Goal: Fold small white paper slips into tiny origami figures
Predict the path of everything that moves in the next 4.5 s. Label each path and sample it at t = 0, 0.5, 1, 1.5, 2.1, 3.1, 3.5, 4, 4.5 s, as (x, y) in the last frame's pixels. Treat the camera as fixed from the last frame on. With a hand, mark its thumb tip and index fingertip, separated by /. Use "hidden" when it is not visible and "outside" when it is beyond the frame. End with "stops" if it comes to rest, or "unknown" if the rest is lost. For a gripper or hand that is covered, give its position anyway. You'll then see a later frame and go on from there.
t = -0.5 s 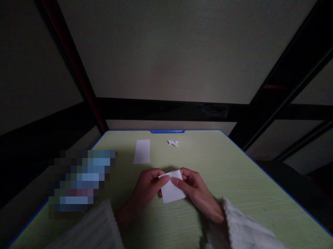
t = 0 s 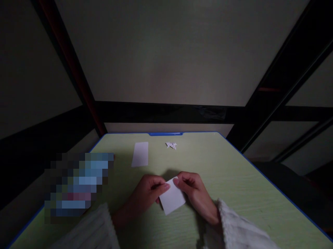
white paper slip: (172, 196) (169, 188) (168, 204) (175, 202) (173, 191) (165, 186) (162, 186) (159, 178) (165, 174)
left hand: (171, 185)/(168, 196) (166, 177)/(163, 191) (171, 184)/(165, 194) (169, 184)/(166, 194) (165, 174)/(163, 184) (157, 171)/(160, 180) (159, 170)/(155, 181) (154, 167)/(152, 178) (164, 172)/(161, 179)
right hand: (173, 178)/(177, 190) (173, 176)/(175, 182) (171, 185)/(175, 193) (174, 180)/(178, 186) (175, 174)/(179, 182) (176, 175)/(178, 183) (175, 178)/(176, 184) (171, 187)/(165, 184) (173, 180)/(174, 181)

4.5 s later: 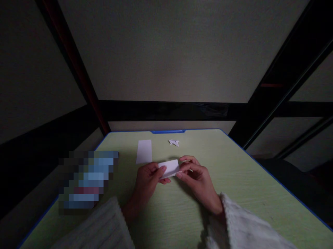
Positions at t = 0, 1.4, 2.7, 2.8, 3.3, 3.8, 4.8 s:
white paper slip: (170, 169) (175, 173) (168, 175) (169, 176) (174, 174) (173, 181) (178, 174)
left hand: (168, 167)/(165, 174) (174, 173)/(173, 168) (168, 173)/(167, 167) (169, 174)/(169, 169) (171, 176)/(175, 176) (170, 179)/(172, 186) (168, 174)/(171, 171)
right hand: (177, 174)/(179, 175) (180, 168)/(184, 174) (176, 182)/(168, 179) (177, 181)/(169, 179) (179, 174)/(175, 180) (178, 180)/(173, 187) (188, 174)/(183, 179)

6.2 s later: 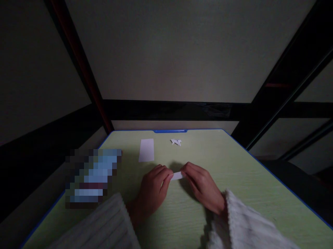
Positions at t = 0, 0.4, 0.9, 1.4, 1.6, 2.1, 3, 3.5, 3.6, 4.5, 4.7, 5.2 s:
white paper slip: (177, 176) (177, 181) (178, 173) (189, 162) (178, 172) (178, 175) (181, 178) (178, 177) (178, 176) (172, 172) (170, 175) (173, 174)
left hand: (171, 174)/(174, 181) (172, 179)/(174, 187) (169, 176)/(171, 184) (163, 173)/(168, 179) (170, 173)/(173, 177) (173, 176)/(173, 188) (172, 179)/(171, 193) (173, 172)/(168, 183) (172, 171)/(169, 182) (170, 167)/(168, 173) (171, 169)/(170, 174) (173, 170)/(171, 173)
right hand: (183, 174)/(180, 180) (182, 178)/(179, 183) (190, 169)/(185, 172) (199, 162)/(194, 164) (190, 171)/(184, 175) (188, 170)/(183, 173) (193, 161)/(189, 166) (183, 168)/(189, 179) (183, 168)/(189, 179) (180, 179)/(175, 173) (178, 185)/(171, 185) (175, 189)/(173, 180)

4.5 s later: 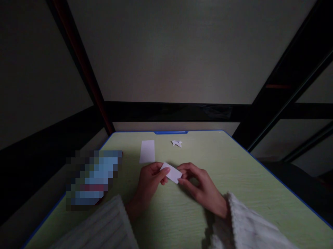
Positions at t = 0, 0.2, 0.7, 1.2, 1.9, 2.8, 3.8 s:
white paper slip: (172, 173) (171, 176) (174, 175) (173, 183) (177, 185) (176, 175) (177, 178)
left hand: (171, 168)/(169, 174) (171, 170)/(170, 175) (174, 171)/(172, 174) (179, 181)/(173, 184) (183, 189)/(174, 184) (172, 169)/(170, 175) (173, 171)/(165, 182)
right hand: (180, 180)/(176, 175) (178, 187)/(171, 186) (175, 191)/(173, 181) (172, 198)/(177, 198) (178, 196)/(179, 200) (177, 180)/(174, 183) (178, 173)/(179, 182)

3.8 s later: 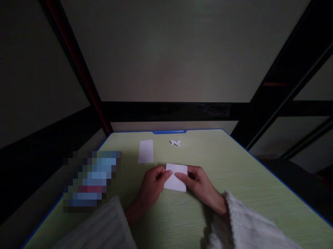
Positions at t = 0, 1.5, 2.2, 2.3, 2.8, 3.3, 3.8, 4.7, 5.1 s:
white paper slip: (176, 178) (175, 176) (176, 173) (176, 173) (175, 175) (176, 174) (178, 184) (172, 176) (172, 182)
left hand: (172, 171)/(164, 182) (172, 170)/(166, 183) (171, 170)/(167, 181) (172, 171)/(168, 179) (171, 170)/(166, 180) (171, 172)/(168, 181) (179, 185)/(175, 188) (166, 166)/(161, 173) (168, 168)/(163, 175)
right hand: (176, 173)/(178, 182) (180, 169)/(181, 179) (180, 168)/(185, 177) (180, 168)/(186, 178) (179, 169)/(186, 178) (180, 170)/(182, 174) (181, 171)/(182, 176) (182, 179)/(178, 164) (177, 176)/(182, 188)

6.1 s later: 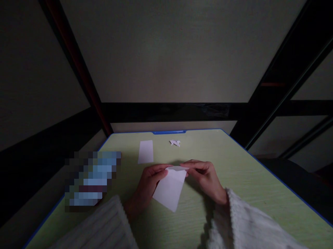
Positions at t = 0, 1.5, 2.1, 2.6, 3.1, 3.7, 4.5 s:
white paper slip: (171, 187) (175, 186) (181, 181) (180, 181) (178, 181) (178, 183) (175, 184)
left hand: (169, 172)/(173, 168) (174, 174)/(174, 179) (173, 174)/(173, 182) (171, 174)/(172, 182) (172, 173)/(170, 182) (172, 171)/(169, 183) (174, 173)/(167, 185)
right hand: (184, 169)/(179, 166) (177, 173)/(181, 177) (181, 168)/(186, 172) (182, 168)/(189, 173) (182, 169)/(188, 174) (182, 170)/(187, 174) (180, 171)/(183, 175)

